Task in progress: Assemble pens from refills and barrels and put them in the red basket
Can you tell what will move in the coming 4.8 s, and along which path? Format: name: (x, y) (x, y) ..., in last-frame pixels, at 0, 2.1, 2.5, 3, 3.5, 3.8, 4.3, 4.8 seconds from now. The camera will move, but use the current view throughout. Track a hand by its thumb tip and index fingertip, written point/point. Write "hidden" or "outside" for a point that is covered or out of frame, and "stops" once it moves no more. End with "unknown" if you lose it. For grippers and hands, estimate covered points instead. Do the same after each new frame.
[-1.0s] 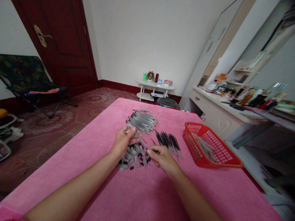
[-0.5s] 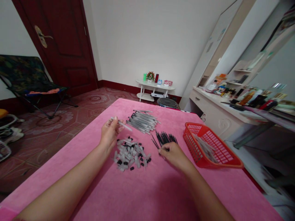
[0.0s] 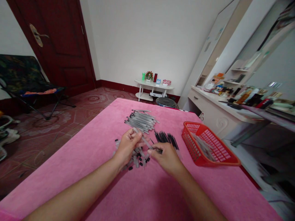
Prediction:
translucent pen barrel: hidden (142, 143) (144, 143) (136, 134) (139, 134) stops
left hand: (142, 132)/(141, 133) (140, 140)/(140, 142) (145, 143)/(147, 145) (138, 136)/(133, 142) (138, 127)/(137, 125) (140, 128)/(138, 127) stops
right hand: (149, 150)/(148, 153) (148, 151)/(147, 147) (150, 145)/(151, 157) (158, 144)/(156, 144) (148, 148)/(147, 154) (149, 147)/(150, 152) (149, 147)/(149, 150) (150, 144)/(148, 152)

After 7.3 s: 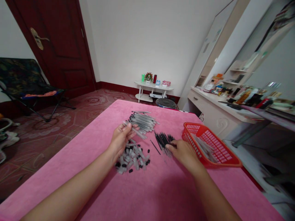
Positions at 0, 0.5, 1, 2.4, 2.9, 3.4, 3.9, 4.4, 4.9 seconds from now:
translucent pen barrel: (134, 130) (142, 130) (199, 140) hidden hidden hidden hidden hidden hidden
translucent pen barrel: hidden hidden hidden (138, 143) (139, 136) (140, 138) stops
left hand: (133, 124)/(132, 125) (140, 128)/(140, 127) (126, 138)/(131, 138) (137, 143)/(136, 147) (138, 130)/(136, 128) (140, 132)/(137, 132) stops
right hand: (167, 144)/(169, 147) (165, 141)/(163, 144) (194, 132)/(194, 132) (155, 152)/(152, 153) (149, 149)/(146, 149) (150, 149)/(150, 152) (151, 147)/(150, 153) (150, 149)/(151, 151) (151, 147)/(149, 153)

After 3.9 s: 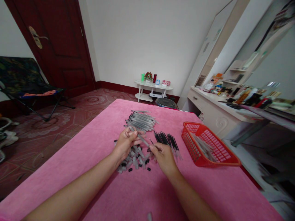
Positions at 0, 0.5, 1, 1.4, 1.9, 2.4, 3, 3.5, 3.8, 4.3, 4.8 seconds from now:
translucent pen barrel: (140, 137) (139, 137) (139, 137) (139, 137) (140, 139) (136, 135) (129, 129) (145, 141) (195, 128) hidden hidden
black pen refill with tip: hidden hidden hidden hidden (148, 148) (148, 145) (162, 143) hidden hidden hidden hidden
left hand: (139, 131)/(136, 131) (139, 131)/(136, 131) (139, 131)/(136, 131) (139, 132)/(137, 131) (141, 133)/(138, 133) (135, 128)/(134, 130) (129, 124)/(127, 126) (147, 137)/(145, 135) (159, 171)/(159, 164) (148, 214)/(156, 212) unknown
right hand: (151, 146)/(149, 152) (149, 148)/(150, 150) (151, 146)/(149, 152) (149, 148)/(148, 153) (152, 152)/(153, 153) (154, 148)/(152, 150) (166, 150)/(168, 156) (153, 149)/(154, 155) (194, 133)/(196, 139) (188, 135)/(189, 138) (160, 153)/(161, 156)

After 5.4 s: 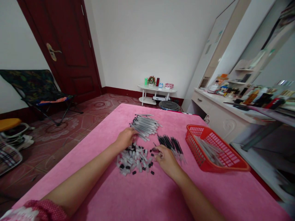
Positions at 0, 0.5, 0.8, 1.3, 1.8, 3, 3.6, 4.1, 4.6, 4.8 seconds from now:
translucent pen barrel: hidden hidden (151, 146) (146, 148) (141, 134) (145, 140) (145, 140) (140, 137) (143, 138) (130, 128)
black pen refill with tip: hidden hidden hidden hidden hidden hidden hidden hidden (148, 147) (154, 150)
left hand: (135, 138)/(139, 136) (139, 137)/(140, 136) (147, 144)/(152, 144) (143, 147)/(145, 148) (139, 128)/(137, 127) (145, 134)/(142, 134) (145, 134)/(142, 134) (141, 131)/(138, 132) (142, 130)/(140, 131) (130, 123)/(129, 125)
right hand: (158, 157)/(152, 150) (160, 152)/(156, 146) (154, 148)/(154, 153) (155, 151)/(157, 160) (151, 153)/(149, 151) (155, 148)/(155, 149) (154, 150)/(155, 150) (156, 154)/(159, 154) (152, 155)/(155, 163) (164, 160)/(166, 167)

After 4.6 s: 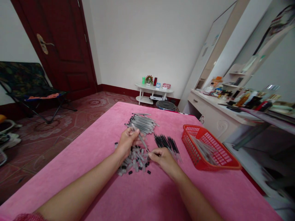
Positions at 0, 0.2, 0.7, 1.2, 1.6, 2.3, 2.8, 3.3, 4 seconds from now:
translucent pen barrel: (140, 138) (127, 127) (146, 141) (196, 130) hidden hidden hidden hidden hidden
translucent pen barrel: hidden hidden hidden hidden hidden (137, 137) (137, 139) (136, 140) (145, 145)
black pen refill with tip: (146, 147) (152, 149) hidden hidden hidden hidden hidden hidden hidden
left hand: (139, 130)/(138, 130) (127, 122)/(126, 124) (146, 134)/(145, 134) (140, 135)/(142, 131) (136, 138)/(141, 137) (135, 139)/(138, 136) (135, 139)/(140, 135) (135, 140)/(137, 139) (146, 145)/(150, 145)
right hand: (149, 155)/(152, 163) (161, 160)/(163, 167) (157, 149)/(157, 155) (194, 137)/(196, 141) (173, 145)/(173, 148) (155, 153)/(151, 152) (153, 155)/(150, 154) (152, 156)/(149, 156) (151, 149)/(151, 157)

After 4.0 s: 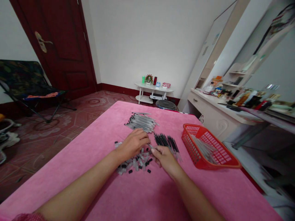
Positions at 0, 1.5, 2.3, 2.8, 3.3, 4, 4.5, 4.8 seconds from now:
translucent pen barrel: (146, 144) (143, 138) (143, 138) (143, 138) (143, 138) (143, 140) (142, 138) (128, 127)
left hand: (146, 144)/(150, 144) (143, 132)/(139, 131) (144, 133)/(139, 132) (144, 133)/(140, 133) (144, 133)/(139, 133) (146, 134)/(141, 133) (143, 132)/(140, 131) (130, 122)/(126, 124)
right hand: (151, 148)/(152, 156) (152, 146)/(152, 154) (152, 147)/(151, 151) (151, 148)/(152, 152) (152, 148)/(151, 150) (151, 151)/(153, 154) (149, 154)/(149, 154) (162, 156)/(164, 162)

